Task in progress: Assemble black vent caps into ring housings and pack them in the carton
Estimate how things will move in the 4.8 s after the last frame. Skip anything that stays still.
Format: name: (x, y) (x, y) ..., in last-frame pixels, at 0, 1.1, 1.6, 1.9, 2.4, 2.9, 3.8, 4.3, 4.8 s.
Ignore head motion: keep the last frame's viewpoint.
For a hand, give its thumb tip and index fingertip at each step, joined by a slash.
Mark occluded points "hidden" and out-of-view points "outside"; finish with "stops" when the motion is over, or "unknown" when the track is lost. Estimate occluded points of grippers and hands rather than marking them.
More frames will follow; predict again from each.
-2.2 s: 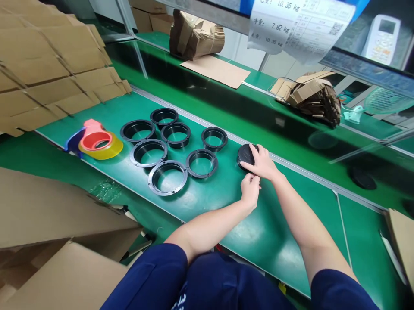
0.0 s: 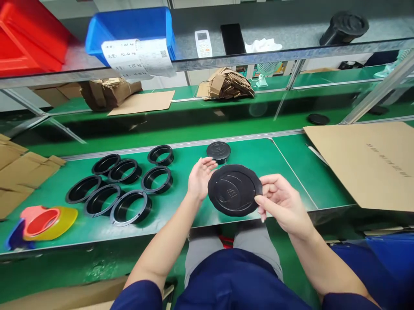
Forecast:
black round vent cap: (235, 190) (225, 194) (226, 198) (234, 207) (235, 219) (216, 203) (220, 214) (212, 213) (207, 203)
left hand: (203, 157)/(211, 160) (202, 185)/(224, 175) (200, 179)/(229, 184) (213, 187)/(237, 183) (209, 195)/(238, 186) (210, 203)/(218, 189) (206, 194)/(225, 199) (193, 189)/(218, 196) (198, 212)/(199, 186)
right hand: (258, 199)/(259, 187) (244, 195)/(241, 195) (257, 196)/(257, 199) (237, 201)/(233, 200) (242, 231)/(245, 239) (241, 212)/(236, 214) (231, 223)/(232, 227) (240, 215)/(239, 218) (219, 211)/(213, 195)

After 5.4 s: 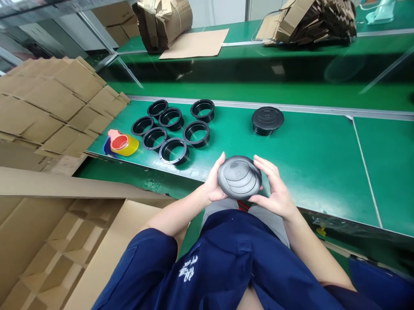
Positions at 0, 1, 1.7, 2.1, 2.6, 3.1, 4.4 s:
black round vent cap: (239, 177) (240, 177) (238, 173) (237, 172) (237, 172) (242, 170) (250, 162)
black ring housing: (196, 133) (196, 133) (196, 133) (196, 133) (196, 133) (196, 133) (223, 151)
left hand: (223, 154)/(253, 165) (220, 154)/(250, 162) (217, 148)/(247, 153) (218, 148)/(245, 150) (219, 149)/(248, 153) (223, 148)/(251, 156) (220, 166)/(223, 165)
right hand: (247, 197)/(252, 166) (247, 188)/(235, 178) (244, 187)/(241, 187) (242, 193)/(243, 198) (256, 173)/(245, 164) (265, 162)/(249, 161) (241, 178)/(246, 149)

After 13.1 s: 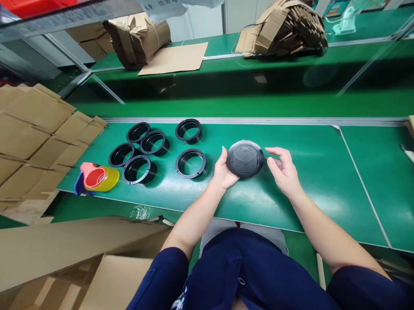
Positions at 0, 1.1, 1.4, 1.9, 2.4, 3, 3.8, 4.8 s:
black round vent cap: (245, 159) (244, 159) (247, 164) (250, 167) (252, 168) (253, 180) (207, 167) (203, 179)
black ring housing: (191, 164) (191, 164) (191, 164) (191, 164) (191, 164) (191, 164) (207, 176) (210, 185)
left hand: (224, 147)/(246, 144) (218, 145)/(241, 141) (224, 147)/(250, 146) (229, 150)/(251, 149) (229, 149)/(255, 148) (239, 165)/(260, 167) (190, 177)/(191, 169) (199, 200)/(190, 175)
right hand: (267, 161)/(266, 152) (248, 192)/(243, 169) (252, 186)/(251, 160) (262, 166)/(252, 160) (275, 162)/(259, 158) (246, 194)/(247, 165) (206, 184)/(198, 159) (207, 170)/(214, 160)

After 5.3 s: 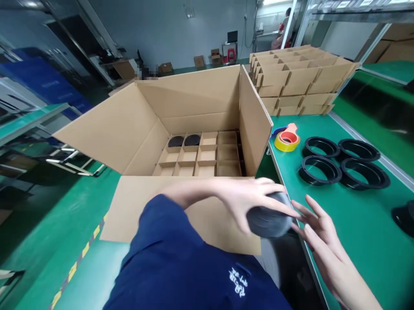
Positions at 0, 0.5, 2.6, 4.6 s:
black round vent cap: (270, 215) (208, 126) hidden hidden
black ring housing: (267, 227) (208, 132) hidden hidden
left hand: (250, 241)/(300, 220) (217, 132)/(207, 119) unknown
right hand: (307, 225)/(308, 198) (292, 220)/(301, 204) unknown

